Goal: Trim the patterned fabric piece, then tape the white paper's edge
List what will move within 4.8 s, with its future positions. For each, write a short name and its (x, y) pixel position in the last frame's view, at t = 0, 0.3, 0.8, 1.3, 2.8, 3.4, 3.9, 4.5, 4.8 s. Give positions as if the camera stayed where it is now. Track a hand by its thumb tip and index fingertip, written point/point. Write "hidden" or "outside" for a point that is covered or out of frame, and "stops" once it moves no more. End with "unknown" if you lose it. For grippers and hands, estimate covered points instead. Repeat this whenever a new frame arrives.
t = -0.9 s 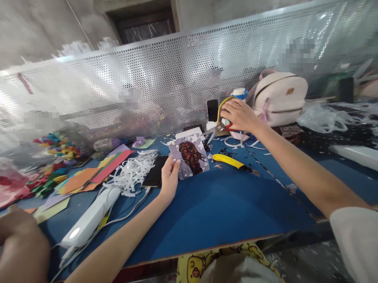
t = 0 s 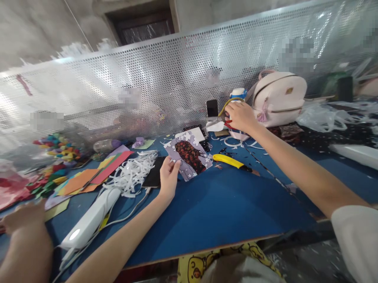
red and yellow scissors: (221, 119) (215, 123) (208, 127) (206, 127) (200, 135) (201, 136) (200, 137) (202, 122) (202, 129)
right hand: (228, 116)/(225, 114) (215, 122)/(220, 120) (213, 124)/(213, 122) (214, 120)/(212, 120) (208, 129)/(208, 129) (207, 131)/(208, 132) (206, 132)/(209, 133) (204, 126)/(213, 125) (202, 132)/(209, 123)

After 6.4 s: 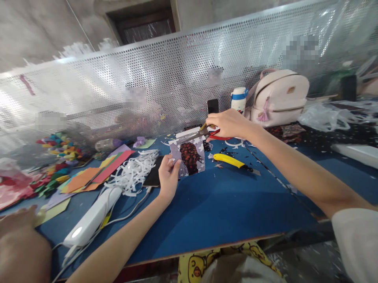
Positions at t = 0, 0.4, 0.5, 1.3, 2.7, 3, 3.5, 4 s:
red and yellow scissors: (203, 132) (204, 131) (205, 132) (206, 132) (203, 134) (203, 134) (202, 132) (210, 128)

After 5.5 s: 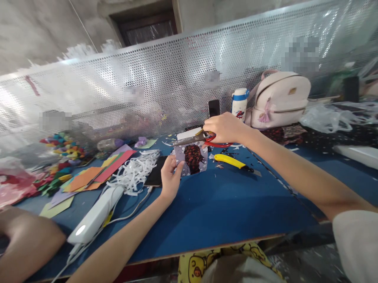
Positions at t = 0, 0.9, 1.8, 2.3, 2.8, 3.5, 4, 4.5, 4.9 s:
red and yellow scissors: (202, 137) (198, 137) (200, 138) (208, 124) (203, 125) (198, 133) (206, 110) (213, 118) (241, 138)
purple patterned fabric piece with dark red patch: (192, 157) (192, 158) (193, 157) (190, 157) (190, 156) (203, 160) (202, 160) (205, 162) (203, 158)
left hand: (184, 160)/(180, 162) (185, 160)/(182, 162) (185, 161)/(183, 161) (182, 159)/(179, 158) (183, 159)/(177, 158) (185, 160)/(181, 153) (185, 160)/(182, 157) (194, 165)/(186, 161) (193, 164)/(189, 159)
right hand: (202, 142)/(212, 135) (200, 142)/(209, 134) (200, 143)/(211, 135) (201, 129)/(213, 127) (197, 139)/(205, 134) (198, 146)/(203, 140) (200, 121)/(204, 124) (208, 125)/(221, 122) (239, 142)/(245, 137)

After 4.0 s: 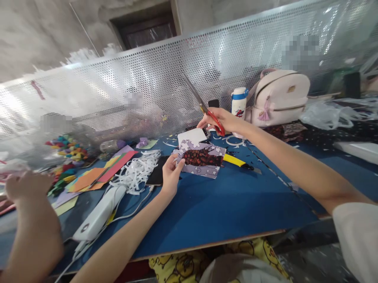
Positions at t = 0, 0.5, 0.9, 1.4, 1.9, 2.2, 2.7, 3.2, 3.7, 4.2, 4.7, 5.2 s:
red and yellow scissors: (204, 109) (211, 117) (240, 136) (236, 143) (234, 144) (235, 144) (234, 144) (235, 144) (232, 142) (234, 144) stops
left hand: (185, 159)/(183, 156) (194, 163)/(187, 160) (193, 162)/(189, 158) (191, 162)/(187, 159) (191, 161)/(187, 158) (191, 161)/(187, 158) (190, 161)/(187, 157) (190, 161)/(186, 159) (190, 161)/(186, 159) (191, 162)/(187, 161) stops
right hand: (199, 120)/(202, 123) (207, 124)/(220, 121) (238, 140)/(244, 135) (237, 146)/(237, 139) (239, 144)/(238, 140) (238, 145)/(238, 140) (235, 147)/(239, 142) (237, 145)/(241, 143) (231, 152)/(236, 140) (234, 148)/(237, 140) (234, 148)/(239, 143) (234, 146)/(241, 143)

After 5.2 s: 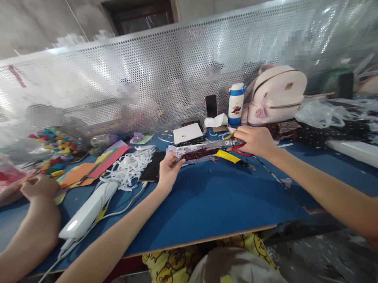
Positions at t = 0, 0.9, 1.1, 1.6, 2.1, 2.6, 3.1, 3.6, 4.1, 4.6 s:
red and yellow scissors: (229, 142) (227, 145) (224, 148) (222, 154) (222, 157) (222, 155) (223, 152) (232, 138) (233, 134) (231, 140)
purple patterned fabric piece with dark red patch: (198, 153) (195, 151) (193, 153) (199, 163) (210, 179) stops
left hand: (186, 158)/(184, 157) (186, 158)/(179, 149) (185, 158)/(174, 145) (184, 157)/(184, 155) (204, 162)/(212, 156) (211, 157)/(214, 157) (204, 151)/(208, 150) (195, 141)/(193, 146) (212, 147)/(210, 145) (203, 149)/(202, 152)
right hand: (230, 143)/(236, 139) (225, 148)/(232, 140) (223, 152)/(229, 142) (222, 158)/(227, 147) (221, 164)/(227, 152) (221, 163)/(228, 155) (222, 158)/(230, 151) (225, 145)/(236, 143) (227, 140)/(237, 141) (225, 146)/(234, 144)

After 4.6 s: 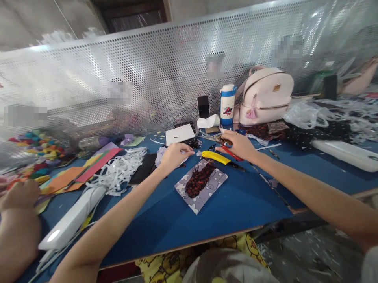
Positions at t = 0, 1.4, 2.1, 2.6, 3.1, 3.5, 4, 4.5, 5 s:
red and yellow scissors: (220, 142) (213, 154) (214, 152) (213, 153) (213, 154) (213, 154) (214, 153) (213, 153) (218, 148)
left hand: (193, 151)/(192, 155) (193, 151)/(194, 154) (193, 152)/(195, 150) (195, 154)/(198, 152) (194, 153)/(197, 154) (194, 152)/(196, 155) (187, 144)/(187, 145) (190, 145)/(196, 150) (186, 140)/(193, 148)
right hand: (214, 148)/(223, 146) (212, 159)/(217, 153) (213, 157)/(217, 150) (213, 158)/(216, 151) (212, 159)/(217, 154) (212, 159)/(217, 153) (213, 158)/(217, 153) (213, 159)/(217, 153) (212, 154)/(219, 151)

